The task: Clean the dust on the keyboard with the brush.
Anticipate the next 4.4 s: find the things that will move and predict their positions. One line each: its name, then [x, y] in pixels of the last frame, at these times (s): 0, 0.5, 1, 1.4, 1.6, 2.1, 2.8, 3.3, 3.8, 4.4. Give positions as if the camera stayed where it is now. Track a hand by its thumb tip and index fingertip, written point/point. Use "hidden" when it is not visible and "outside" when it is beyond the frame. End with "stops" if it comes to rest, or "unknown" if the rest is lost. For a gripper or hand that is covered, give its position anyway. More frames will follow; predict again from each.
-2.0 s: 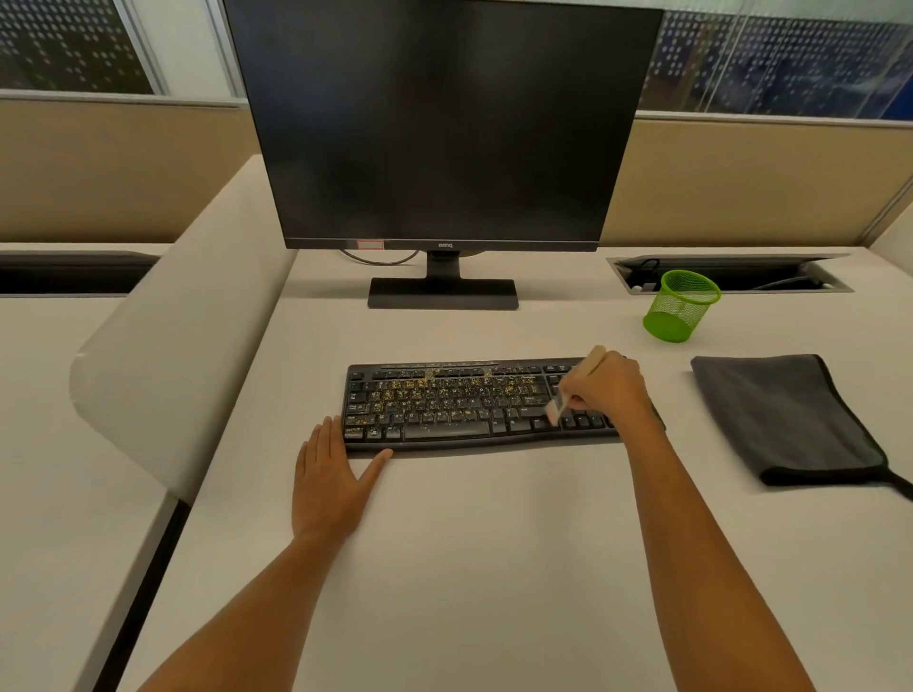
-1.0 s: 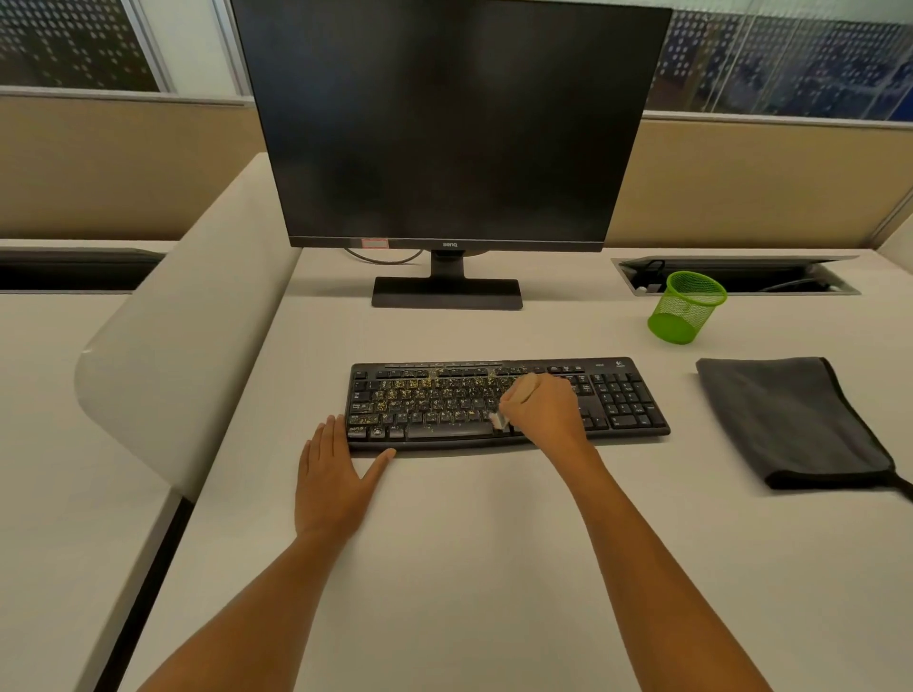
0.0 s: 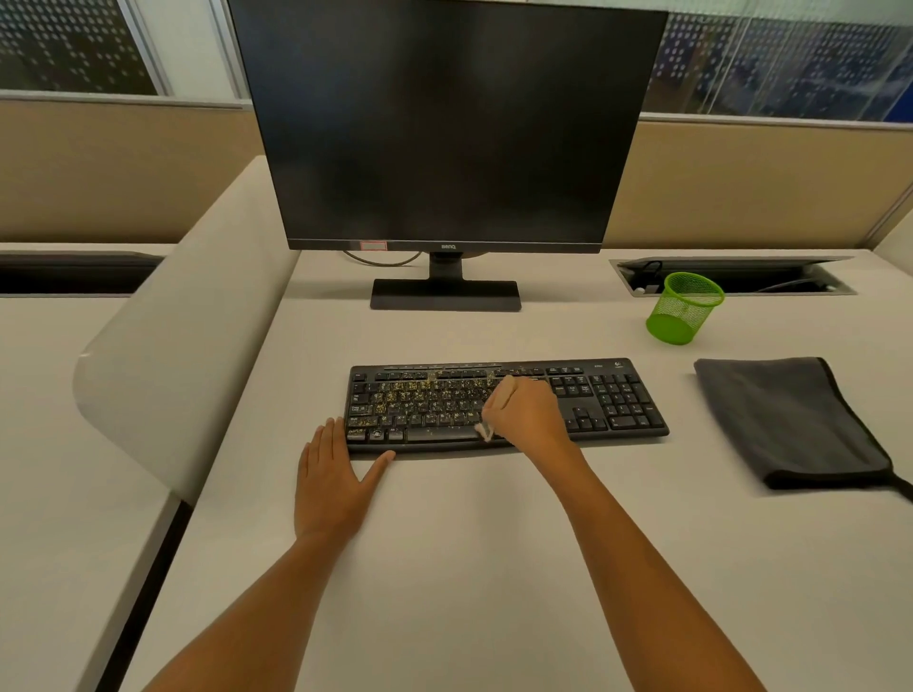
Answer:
small wooden-handled brush: [494, 410] [497, 395] [442, 402] [447, 397] [434, 402] [421, 415] [424, 412] [415, 421] [411, 426] [357, 422]
right hand: [496, 401]/[495, 416] [497, 387]/[491, 396] [441, 398]/[438, 407] [451, 393]/[457, 413] [432, 399]/[423, 401] [422, 418]/[418, 433] [423, 413]/[412, 415] [411, 420]/[402, 422] [400, 435]/[400, 432] [348, 434]/[346, 430]

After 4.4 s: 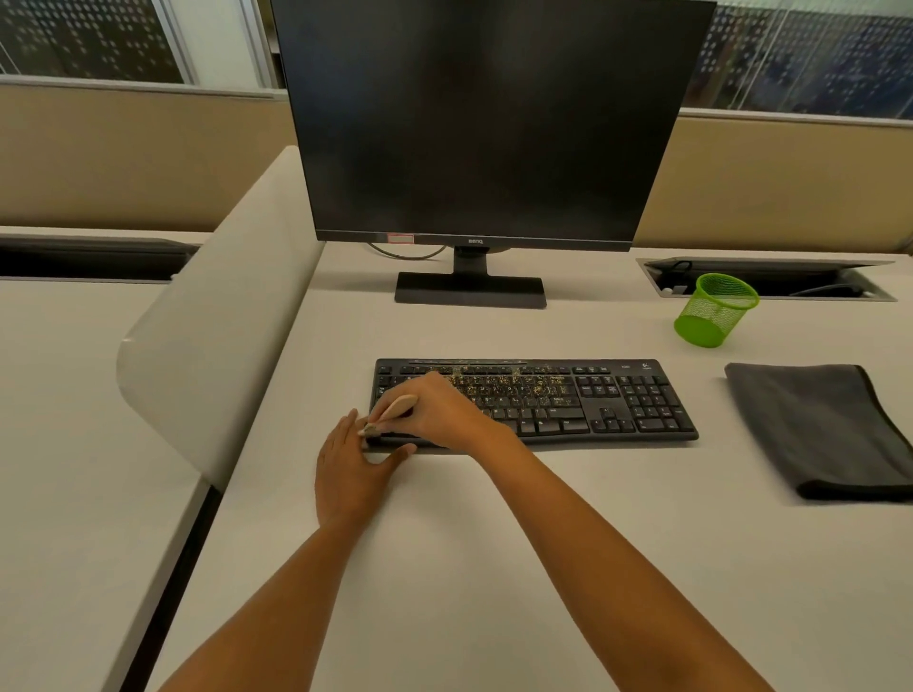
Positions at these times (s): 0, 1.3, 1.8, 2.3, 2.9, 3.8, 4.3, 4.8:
small wooden-handled brush: [387, 415] [428, 377] [500, 372] [375, 390] [394, 386] [409, 406] [418, 412] [427, 414]
left hand: [411, 442]/[366, 409] [411, 441]/[365, 413] [410, 441]/[365, 412] [409, 442]/[363, 413] [410, 443]/[363, 414] [410, 443]/[363, 413] [357, 441]/[354, 409] [357, 419]/[352, 393]
right hand: [378, 426]/[375, 422] [418, 368]/[447, 395] [488, 343]/[507, 371] [383, 398]/[374, 404] [392, 387]/[386, 390] [404, 412]/[397, 417] [420, 414]/[407, 418] [426, 415]/[415, 419]

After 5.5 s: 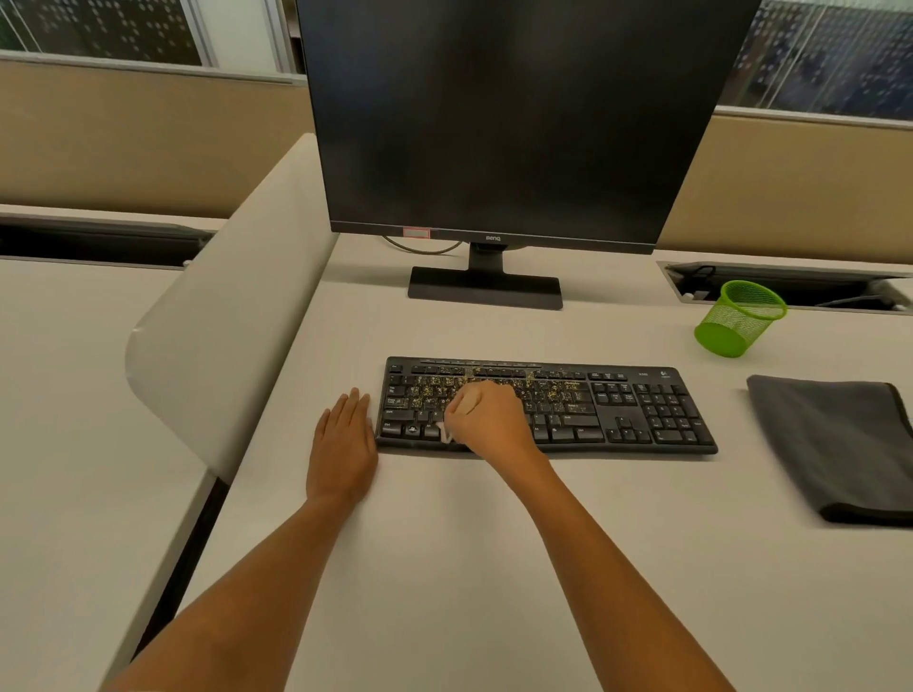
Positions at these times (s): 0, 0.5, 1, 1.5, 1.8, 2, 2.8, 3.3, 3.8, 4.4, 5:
small wooden-handled brush: [459, 412] [448, 401] [439, 399] [395, 422] [401, 402] [396, 419] [402, 418] [401, 411] [406, 408] [450, 403] [507, 418]
left hand: [363, 419]/[363, 392] [363, 419]/[362, 391] [363, 419]/[362, 391] [353, 427]/[360, 391] [349, 427]/[361, 391] [350, 428]/[359, 388] [346, 426]/[357, 389] [348, 428]/[358, 388] [345, 431]/[358, 390] [348, 424]/[358, 390] [349, 424]/[359, 390]
right hand: [457, 418]/[445, 422] [444, 398]/[436, 404] [443, 402]/[429, 407] [381, 427]/[381, 423] [381, 409]/[383, 403] [381, 427]/[380, 422] [389, 425]/[386, 423] [390, 420]/[382, 416] [393, 420]/[385, 411] [441, 411]/[434, 406] [490, 428]/[486, 424]

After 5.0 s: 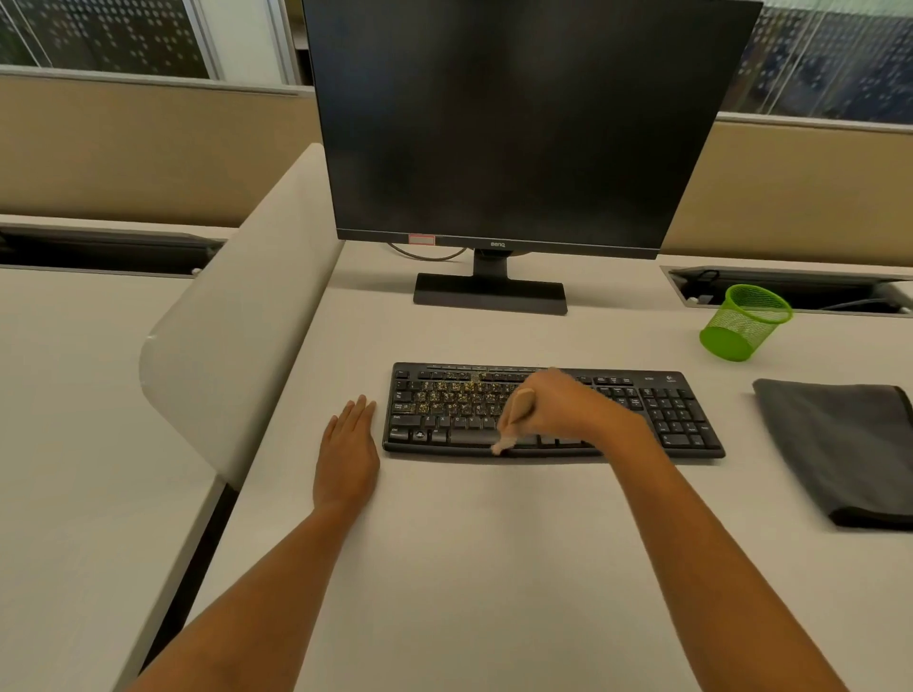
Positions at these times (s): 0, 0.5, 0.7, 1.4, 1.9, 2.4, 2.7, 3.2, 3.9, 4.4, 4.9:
small wooden-handled brush: [514, 422] [573, 400] [480, 404] [566, 396] [414, 399] [610, 380] [543, 389] [585, 377] [389, 390] [429, 359] [438, 384]
right hand: [497, 432]/[493, 429] [570, 398]/[582, 403] [473, 415]/[476, 415] [557, 392]/[562, 401] [404, 410]/[403, 411] [611, 367]/[606, 384] [536, 379]/[543, 404] [578, 372]/[576, 381] [383, 395]/[381, 397] [423, 354]/[423, 354] [443, 389]/[436, 392]

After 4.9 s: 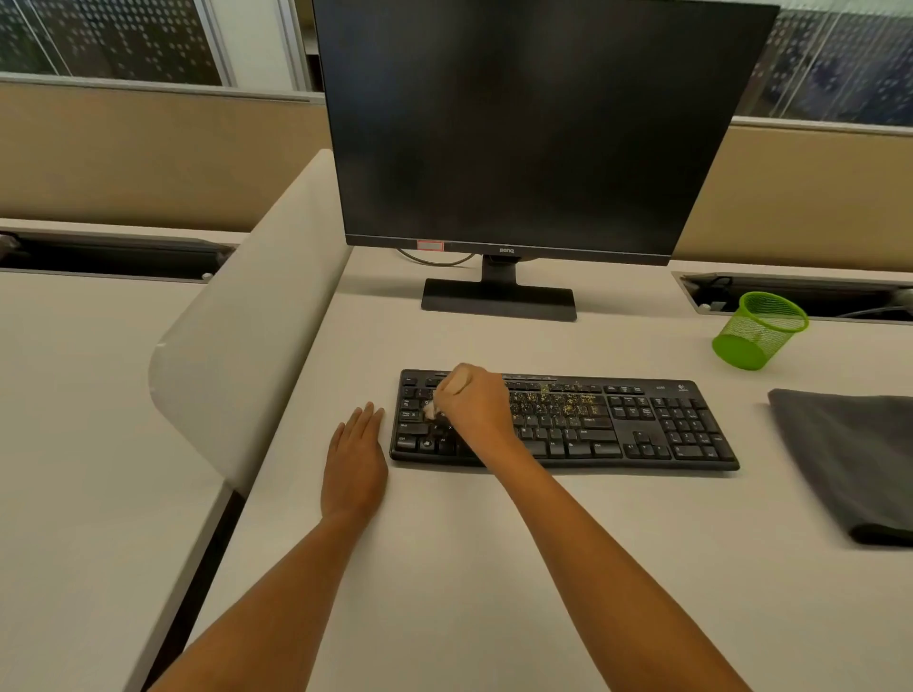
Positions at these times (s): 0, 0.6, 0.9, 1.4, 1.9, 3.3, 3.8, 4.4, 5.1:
small wooden-handled brush: [447, 392] [469, 390] [465, 409] [479, 395] [494, 409] [511, 400] [514, 399] [522, 414] [539, 384]
right hand: [451, 398]/[444, 401] [469, 388]/[461, 390] [465, 407]/[461, 415] [482, 397]/[469, 402] [487, 414]/[489, 414] [513, 397]/[506, 405] [514, 394]/[509, 402] [523, 404]/[518, 420] [537, 383]/[528, 385]

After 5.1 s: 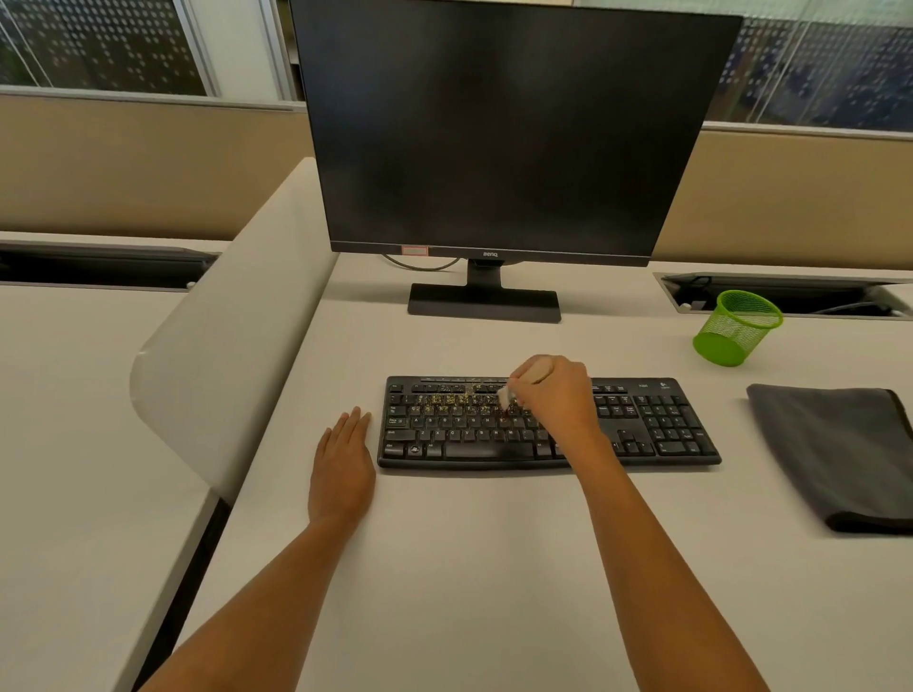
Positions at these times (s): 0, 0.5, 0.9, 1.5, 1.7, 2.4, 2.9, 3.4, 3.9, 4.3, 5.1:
small wooden-handled brush: [522, 384] [517, 408] [523, 409] [471, 412] [516, 378] [523, 399] [524, 391] [519, 397] [507, 396] [528, 377] [551, 382]
right hand: [521, 383]/[512, 386] [519, 409]/[509, 419] [517, 413]/[517, 419] [472, 406]/[476, 424] [510, 373]/[514, 379] [513, 394]/[528, 395] [521, 383]/[529, 384] [510, 392]/[515, 400] [502, 390]/[508, 394] [515, 373]/[521, 391] [535, 371]/[552, 382]

